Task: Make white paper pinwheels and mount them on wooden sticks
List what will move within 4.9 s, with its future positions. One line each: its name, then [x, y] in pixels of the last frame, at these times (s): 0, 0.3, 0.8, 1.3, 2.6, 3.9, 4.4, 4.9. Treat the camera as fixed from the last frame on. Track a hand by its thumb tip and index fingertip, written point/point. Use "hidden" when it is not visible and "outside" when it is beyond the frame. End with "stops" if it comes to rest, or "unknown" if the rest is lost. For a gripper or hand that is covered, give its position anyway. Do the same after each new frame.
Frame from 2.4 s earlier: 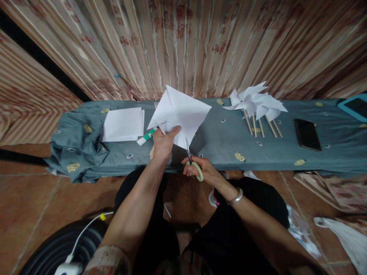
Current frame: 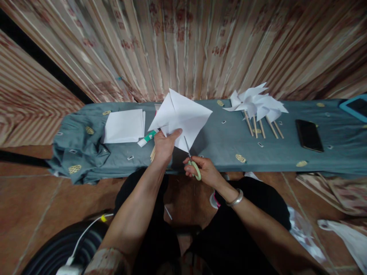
white paper square with diagonal slits: [179, 120] [179, 120] [182, 122] [182, 122] [186, 127] stops
left hand: [182, 129]/[178, 128] [181, 128]/[177, 126] [182, 132]/[176, 126] [182, 133]/[177, 129] [186, 136]/[179, 128] stops

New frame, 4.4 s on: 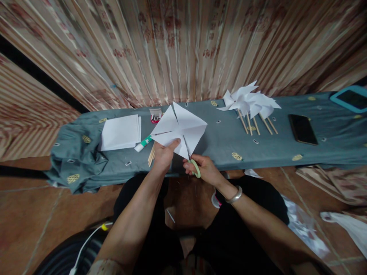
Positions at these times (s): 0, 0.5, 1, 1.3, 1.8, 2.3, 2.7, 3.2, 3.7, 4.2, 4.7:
white paper square with diagonal slits: [179, 129] [180, 129] [181, 129] [180, 129] [172, 127] [187, 138] [195, 149] [187, 128] [167, 122] [170, 124] [171, 125]
scissors with pale green handles: [190, 159] [191, 159] [191, 159] [191, 159] [193, 163] [228, 139] [224, 140] [216, 131] [203, 144] [193, 159] [193, 161]
left hand: [181, 139]/[174, 132] [181, 139]/[175, 132] [181, 140]/[175, 131] [181, 139]/[174, 132] [174, 136]/[168, 128] [183, 147]/[176, 136] [190, 153]/[185, 148] [195, 138]/[190, 136] [178, 132]/[170, 125] [177, 135]/[169, 127] [178, 137]/[170, 129]
right hand: [181, 166]/[183, 165] [181, 166]/[184, 166] [181, 165]/[185, 167] [182, 165]/[186, 168] [187, 171]/[187, 170] [226, 137]/[217, 141] [214, 148]/[214, 144] [204, 132]/[206, 132] [196, 147]/[193, 150] [190, 167]/[188, 169] [189, 166]/[187, 170]

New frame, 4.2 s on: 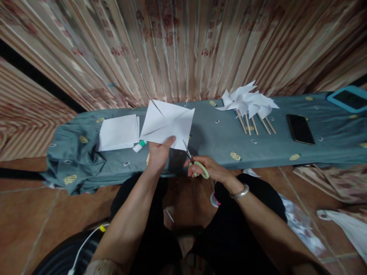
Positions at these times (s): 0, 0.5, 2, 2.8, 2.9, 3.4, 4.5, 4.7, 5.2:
white paper square with diagonal slits: [168, 125] [170, 125] [169, 125] [170, 125] [170, 125] [170, 126] [173, 129] stops
left hand: [176, 135]/[167, 127] [176, 137]/[168, 129] [176, 137]/[168, 130] [176, 138]/[167, 131] [176, 138]/[168, 131] [177, 138]/[170, 132] [181, 141]/[172, 130] [180, 140]/[172, 130] [183, 142]/[174, 133]

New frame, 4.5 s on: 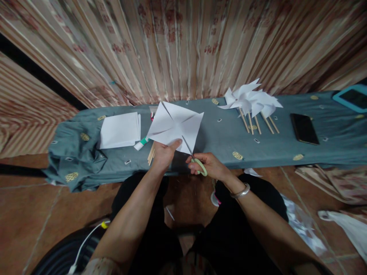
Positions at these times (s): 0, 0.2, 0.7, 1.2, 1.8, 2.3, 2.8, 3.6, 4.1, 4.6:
scissors with pale green handles: [193, 158] [193, 158] [194, 157] [194, 157] [195, 157] [196, 157] [195, 158] [195, 157] [196, 158] [202, 163]
left hand: [183, 139]/[174, 128] [182, 139]/[174, 129] [185, 141]/[176, 131] [185, 142]/[178, 133] [186, 142]/[178, 134] [187, 143]/[180, 136] [187, 144]/[179, 135] [188, 143]/[179, 134] [189, 143]/[179, 133] [181, 137]/[173, 126]
right hand: [187, 166]/[187, 165] [187, 166]/[188, 167] [187, 166]/[188, 166] [187, 166]/[188, 165] [187, 166]/[188, 165] [187, 166]/[189, 165] [187, 166]/[190, 166] [186, 165]/[190, 166] [187, 166]/[190, 166] [197, 176]/[199, 172]

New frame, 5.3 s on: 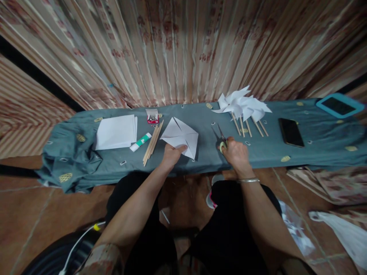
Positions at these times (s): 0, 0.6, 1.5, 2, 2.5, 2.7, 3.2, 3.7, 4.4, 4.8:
scissors with pale green handles: [221, 141] [220, 136] [209, 136] [210, 137] [210, 139] stops
green and white glue stick: [141, 142] [141, 142] [141, 142] [141, 142] [141, 142] [141, 142] [142, 142] [153, 138] [193, 134] [192, 136]
white glue stick cap: [134, 147] [134, 147] [134, 147] [134, 147] [134, 147] [134, 147] [134, 148] [144, 146] [168, 148] hidden
left hand: [188, 146]/[184, 142] [188, 148]/[185, 152] [188, 158]/[194, 154] [207, 156]/[214, 143] [207, 158]/[213, 150] [197, 152]/[202, 143] [138, 149]/[134, 141] [151, 146]/[150, 142] [171, 153]/[175, 147] [176, 158]/[185, 152]
right hand: [222, 146]/[227, 143] [220, 140]/[226, 137] [212, 138]/[216, 137] [211, 141]/[216, 139] [212, 143]/[215, 142] [210, 140]/[215, 139] [195, 137]/[196, 135] [181, 144]/[181, 140] [192, 131]/[192, 136] [186, 139]/[190, 139]

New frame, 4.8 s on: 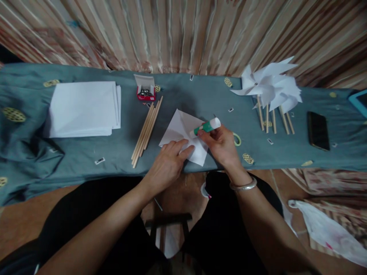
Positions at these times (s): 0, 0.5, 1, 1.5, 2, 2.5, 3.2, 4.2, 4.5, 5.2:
green and white glue stick: [206, 128] [203, 125] [199, 124] [199, 125] [201, 125] [197, 125] [192, 130] [172, 140] [156, 138] [121, 133]
white glue stick cap: hidden hidden hidden hidden hidden hidden [169, 139] [158, 147] [143, 146] [106, 142]
left hand: [180, 157]/[193, 149] [186, 159]/[196, 152] [188, 159]/[197, 151] [188, 159]/[197, 152] [188, 159]/[196, 152] [187, 158]/[196, 152] [179, 144]/[177, 132] [168, 147]/[167, 135] unknown
right hand: [197, 131]/[201, 131] [194, 131]/[198, 130] [191, 131]/[194, 129] [190, 133]/[192, 130] [193, 133]/[195, 129] [189, 133]/[194, 130] [200, 128]/[196, 127] [179, 139]/[176, 138] [208, 138]/[200, 137] [234, 129]/[223, 133]

